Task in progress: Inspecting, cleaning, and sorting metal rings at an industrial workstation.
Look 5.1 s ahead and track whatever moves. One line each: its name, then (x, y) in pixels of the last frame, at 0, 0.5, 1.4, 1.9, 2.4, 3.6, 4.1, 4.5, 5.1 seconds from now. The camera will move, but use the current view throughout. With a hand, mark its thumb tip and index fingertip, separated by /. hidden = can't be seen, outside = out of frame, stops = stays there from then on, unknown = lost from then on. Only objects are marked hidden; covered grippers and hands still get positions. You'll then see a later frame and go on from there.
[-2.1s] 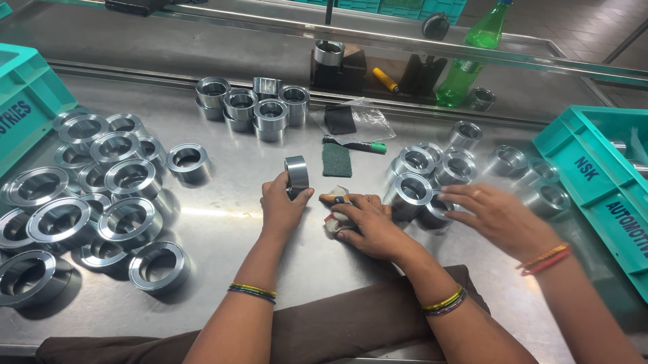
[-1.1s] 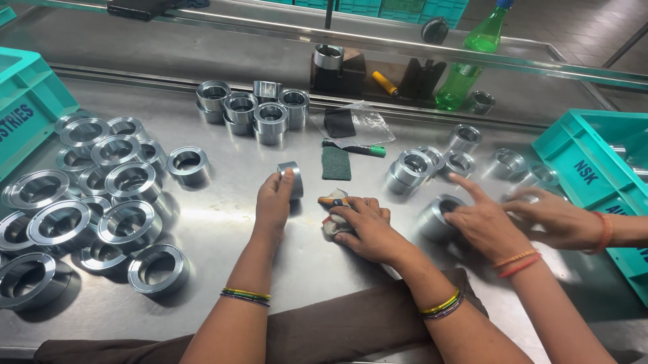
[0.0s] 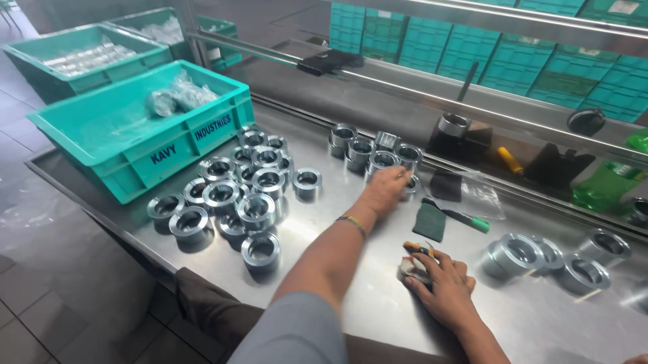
shiny steel ring: (307, 183) (315, 199) (335, 255) stops
shiny steel ring: hidden hidden hidden (273, 174) (316, 197) (327, 214) (325, 217) stops
shiny steel ring: hidden hidden hidden (287, 163) (341, 192) (342, 200) stops
left hand: (399, 186)/(404, 176) (357, 229)/(340, 199) (270, 184)/(268, 180) (285, 185)/(289, 176) (329, 203)/(343, 198) (339, 232)/(323, 230) (338, 233)/(323, 231) (340, 235)/(326, 232) (342, 235)/(330, 235)
right hand: (407, 283)/(414, 258) (409, 283)/(416, 260) (409, 278)/(416, 254) (407, 278)/(414, 254) (406, 280)/(413, 256) (421, 277)/(426, 257) stops

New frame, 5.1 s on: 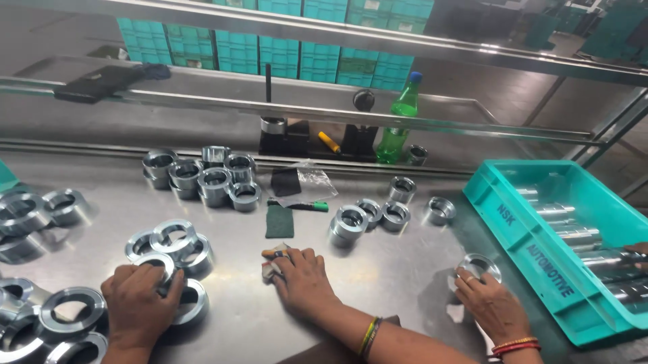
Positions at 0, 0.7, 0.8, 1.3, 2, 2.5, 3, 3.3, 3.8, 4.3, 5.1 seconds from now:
shiny steel ring: (154, 270) (149, 270) (149, 267) (168, 255) (251, 255) (264, 250) (255, 251) (257, 249) (260, 258) (265, 265) (267, 256)
grey and orange rag: (273, 263) (272, 268) (273, 267) (277, 263) (222, 228) stops
green scouring pad: (279, 221) (279, 221) (279, 221) (279, 221) (279, 221) (279, 221) (279, 221) (289, 253) (307, 232) (295, 237) (274, 244)
left hand: (181, 277)/(165, 283) (175, 280)/(162, 283) (177, 277)/(164, 281) (177, 253)/(170, 262) (258, 271)/(250, 250) (270, 272)/(261, 243) (261, 267)/(253, 242) (263, 263)/(249, 245) (263, 272)/(262, 254) (265, 274)/(266, 257) (267, 275)/(268, 264)
right hand: (276, 282)/(270, 258) (270, 288)/(271, 266) (271, 286)/(272, 265) (278, 282)/(277, 263) (270, 242)/(265, 217) (258, 265)/(261, 236) (276, 238)/(275, 220) (273, 262)/(283, 244) (295, 214)/(287, 210) (229, 231)/(227, 232) (255, 226)/(252, 229)

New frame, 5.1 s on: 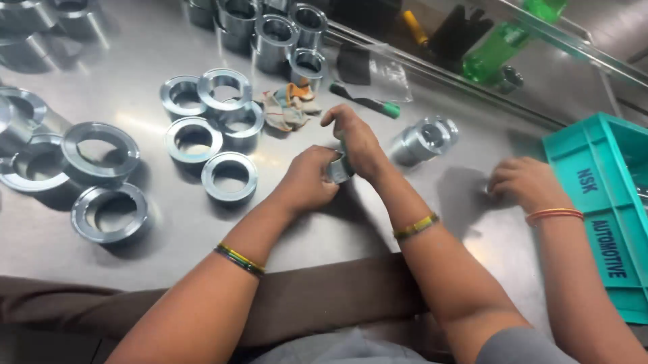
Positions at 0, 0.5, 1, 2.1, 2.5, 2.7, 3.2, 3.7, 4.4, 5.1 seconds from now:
shiny steel ring: (339, 168) (342, 172) (342, 177) (339, 180) (337, 176) (334, 166) (339, 167) (327, 167) (335, 183) (350, 202)
green scouring pad: (346, 157) (347, 160) (364, 166) (364, 166) (364, 166) (364, 166) (360, 178) (366, 160) (360, 166) (354, 171)
left hand: (334, 189)/(337, 177) (335, 190)/(338, 174) (333, 189)/(341, 171) (331, 193)/(341, 179) (332, 190)/(341, 168) (334, 185)/(339, 159) (339, 185)/(343, 156) (331, 182)/(335, 166) (347, 212)/(352, 187) (348, 213)/(351, 198)
right hand: (341, 130)/(327, 132) (340, 120)/(327, 131) (384, 98)/(374, 89) (440, 188)/(435, 192) (498, 227)/(491, 218) (443, 144)/(441, 140) (360, 155)/(357, 138) (358, 170)/(370, 154) (343, 166)/(340, 166) (355, 147)/(344, 156)

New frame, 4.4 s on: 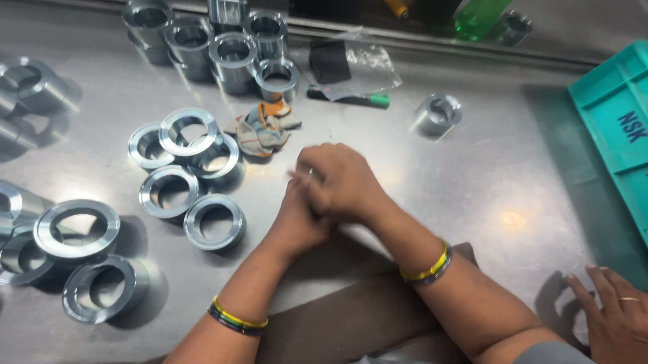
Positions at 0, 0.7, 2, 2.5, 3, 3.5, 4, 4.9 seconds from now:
shiny steel ring: (312, 180) (333, 197) (329, 199) (311, 163) (309, 174) (310, 169) (317, 174) (316, 174)
green scouring pad: (337, 154) (327, 164) hidden (383, 211) (383, 211) (377, 207) (339, 159) (335, 161)
left hand: (332, 209)/(332, 180) (332, 210)/(333, 192) (336, 207)/(334, 195) (325, 186)/(324, 164) (321, 187)/(321, 166) (316, 188)/(322, 168) (321, 192)/(323, 167) (320, 187)/(321, 173)
right hand: (314, 161)/(314, 159) (321, 138)/(315, 147) (297, 157)/(310, 145) (359, 121)/(330, 136) (314, 154)/(298, 147) (359, 209)/(364, 167) (341, 165)/(341, 146) (343, 171)/(321, 160)

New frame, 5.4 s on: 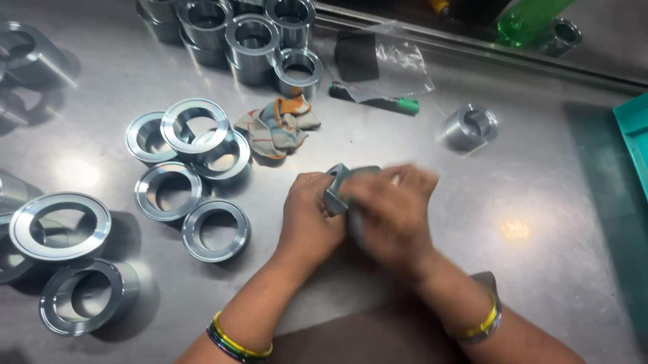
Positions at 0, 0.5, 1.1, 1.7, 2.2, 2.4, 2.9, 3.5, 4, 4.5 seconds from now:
shiny steel ring: (337, 189) (342, 187) (345, 195) (346, 188) (345, 181) (340, 186) (338, 208) (475, 160) (539, 146) (539, 146)
shiny steel ring: (194, 127) (194, 127) (194, 127) (194, 127) (194, 127) (194, 127) (194, 127) (218, 147) (292, 156) (329, 170)
green scouring pad: (362, 176) (359, 173) (371, 282) stops
left hand: (337, 203)/(341, 191) (340, 204)/(342, 194) (346, 216)/(350, 187) (346, 221)/(346, 174) (343, 216)/(340, 170) (341, 206)/(336, 175) (311, 166)/(324, 178) (256, 169)/(228, 155) (311, 175)/(297, 147) (325, 204)/(318, 162)
right hand: (357, 199)/(344, 192) (357, 191)/(346, 183) (361, 187)/(357, 154) (369, 157)/(333, 167) (350, 181)/(342, 154) (345, 186)/(338, 149) (368, 192)/(357, 201) (466, 182)/(479, 164) (399, 139)/(383, 124) (343, 163)/(323, 149)

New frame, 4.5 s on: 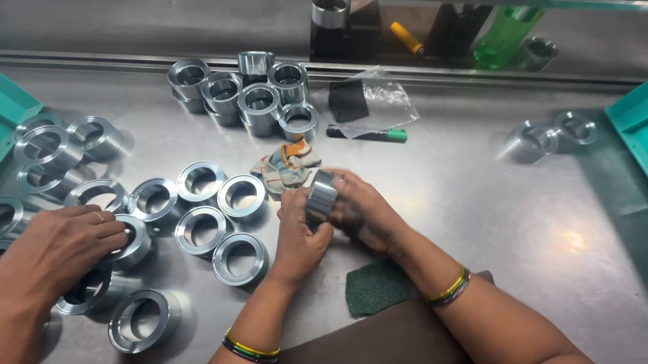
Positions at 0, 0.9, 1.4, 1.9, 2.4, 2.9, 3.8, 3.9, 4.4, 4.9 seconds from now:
shiny steel ring: (322, 195) (330, 195) (311, 199) (444, 190) (517, 194) stops
shiny steel ring: (243, 198) (243, 198) (243, 198) (249, 190) (283, 187) (309, 196) (310, 197) (306, 196) (291, 190) (314, 105)
left hand: (327, 226)/(316, 189) (332, 228)/(321, 188) (277, 194)/(297, 195) (286, 210)/(263, 206) (301, 206)/(289, 180) (318, 220)/(305, 188) (328, 209)/(318, 191) (326, 207)/(317, 192) (317, 200)/(305, 189) (319, 137)/(317, 121)
right hand: (334, 188)/(319, 177) (346, 178)/(321, 184) (335, 189)/(321, 196) (437, 214)/(445, 208) (312, 188)/(312, 171) (319, 191)/(305, 179) (329, 171)/(298, 199) (327, 174)/(299, 200) (329, 182)/(314, 191) (332, 171)/(335, 161)

